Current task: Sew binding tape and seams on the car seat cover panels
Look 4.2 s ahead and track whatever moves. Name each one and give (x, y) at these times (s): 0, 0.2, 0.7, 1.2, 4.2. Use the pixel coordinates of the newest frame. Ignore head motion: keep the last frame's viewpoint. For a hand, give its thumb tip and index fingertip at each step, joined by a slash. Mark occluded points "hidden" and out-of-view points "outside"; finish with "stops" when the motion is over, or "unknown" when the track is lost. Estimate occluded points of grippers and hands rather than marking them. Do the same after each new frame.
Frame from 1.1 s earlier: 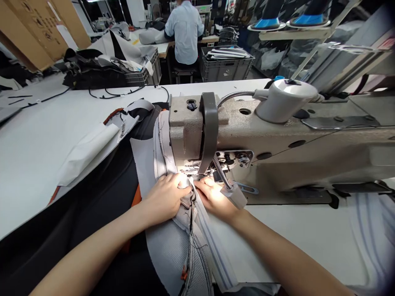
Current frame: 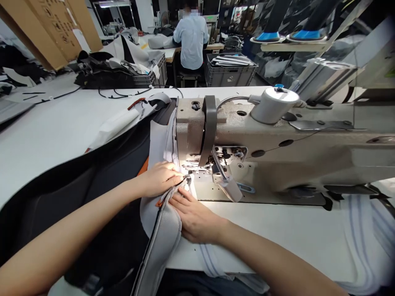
black and grey car seat cover with orange stripe: (123, 173) (117, 193) (120, 200) (124, 188) (126, 181)
white binding tape with blue stripes: (209, 259) (211, 255) (210, 246) (211, 236) (211, 240)
left hand: (181, 177)/(183, 182) (189, 185)/(188, 188) (195, 193)/(191, 187) (191, 185)/(188, 184) (189, 202)/(187, 186)
right hand: (177, 222)/(163, 209) (194, 215)/(182, 217) (202, 183)/(194, 180) (199, 184)/(192, 176) (196, 189)/(190, 177)

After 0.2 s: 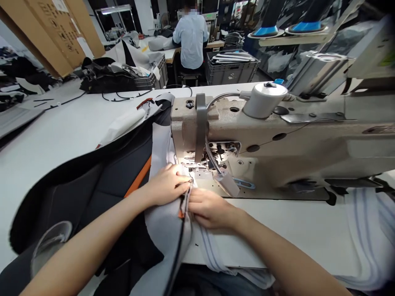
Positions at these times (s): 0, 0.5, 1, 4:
black and grey car seat cover with orange stripe: (120, 189) (123, 196) (127, 184) (128, 178)
white binding tape with blue stripes: (210, 247) (210, 239) (210, 230) (210, 234)
left hand: (188, 181)/(188, 184) (194, 189)/(191, 183) (191, 182)/(188, 181) (189, 197)/(188, 182)
right hand: (193, 209)/(182, 212) (202, 180)/(194, 177) (198, 180)/(192, 173) (196, 186)/(190, 174)

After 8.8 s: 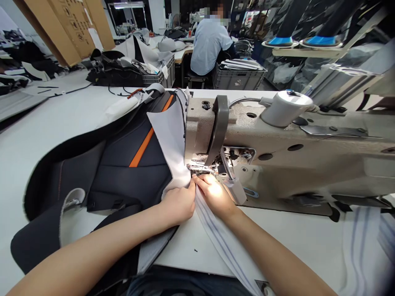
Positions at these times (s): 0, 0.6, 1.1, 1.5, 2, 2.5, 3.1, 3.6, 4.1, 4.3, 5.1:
black and grey car seat cover with orange stripe: (127, 169) (129, 163) (128, 165) (127, 167) (127, 166) (133, 159) (132, 157) (135, 155) (136, 154) (136, 151) (134, 147)
white binding tape with blue stripes: (221, 243) (221, 237) (190, 252) (207, 262) (198, 270) (198, 257) (195, 253) (198, 243) (200, 238) (207, 236) (216, 242)
left hand: (189, 202)/(192, 180) (190, 195)/(200, 181) (165, 239)/(180, 211) (171, 234)/(186, 213) (173, 224)/(187, 208) (181, 209)/(189, 195) (180, 207)/(191, 196) (176, 204)/(188, 192) (182, 196)/(190, 189) (184, 189)/(188, 184) (185, 182)/(188, 181)
right hand: (197, 183)/(192, 178) (201, 183)/(193, 179) outside (209, 257)/(222, 266) (198, 191)/(194, 184) (199, 193)/(190, 186) (197, 192)/(191, 187) (198, 189)/(201, 197) (195, 191)/(191, 189) (194, 192)/(189, 182) (195, 189)/(191, 179)

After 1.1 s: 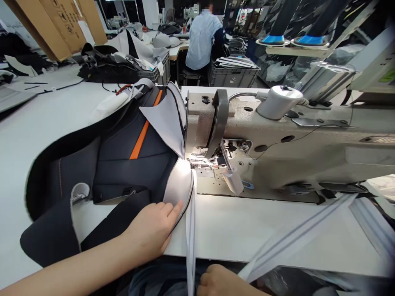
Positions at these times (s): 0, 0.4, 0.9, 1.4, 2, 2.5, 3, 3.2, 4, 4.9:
black and grey car seat cover with orange stripe: (128, 160) (127, 163) (127, 162) (132, 155) (132, 153) (135, 150) (136, 150) (135, 147) (133, 143) (128, 134)
white binding tape with blue stripes: (191, 243) (208, 249) (200, 257) (200, 245) (197, 241) (199, 232) (201, 227) (208, 226) (216, 231) (287, 238)
left hand: (167, 230)/(181, 204) (174, 225)/(187, 206) (174, 216)/(187, 201) (182, 202)/(189, 188) (181, 200)/(191, 189) (177, 197)/(188, 185) (182, 190)/(189, 183) (184, 183)/(188, 179) (184, 176)/(187, 176) (183, 173)/(188, 167)
right hand: outside (210, 244)/(222, 251) (198, 184)/(194, 178) (199, 186)/(190, 179) (197, 185)/(191, 181) (198, 182)/(201, 190) (195, 185)/(191, 182) (194, 185)/(189, 176) (194, 183)/(190, 173) (193, 185)/(192, 182)

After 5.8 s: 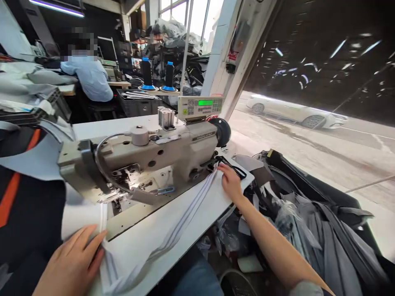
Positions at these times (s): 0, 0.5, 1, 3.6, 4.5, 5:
black and grey car seat cover with orange stripe: (25, 210) outside outside outside outside outside
white binding tape with blue stripes: (170, 238) (173, 224) (147, 220) hidden hidden hidden
black-handled scissors: (235, 169) (221, 193) (197, 234) (193, 195) stops
left hand: (96, 246)/(104, 234) (101, 241)/(104, 241) (91, 233)/(96, 231) outside outside outside

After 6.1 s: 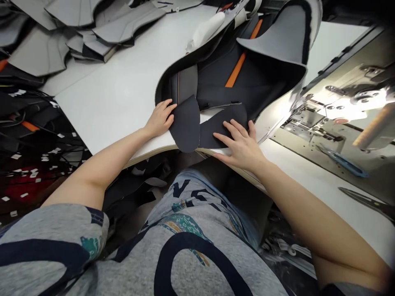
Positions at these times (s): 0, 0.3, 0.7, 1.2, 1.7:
black and grey car seat cover with orange stripe: (231, 86) (235, 87) (235, 84) (228, 86) (221, 89)
left hand: (172, 114)/(176, 104) (171, 115)/(176, 107) (172, 113)/(177, 107) (190, 68)/(183, 40) (182, 46)/(175, 51)
right hand: (215, 152)/(216, 135) (215, 153)/(216, 136) (217, 150)/(217, 135) (251, 120)/(249, 109) (254, 120)/(249, 107)

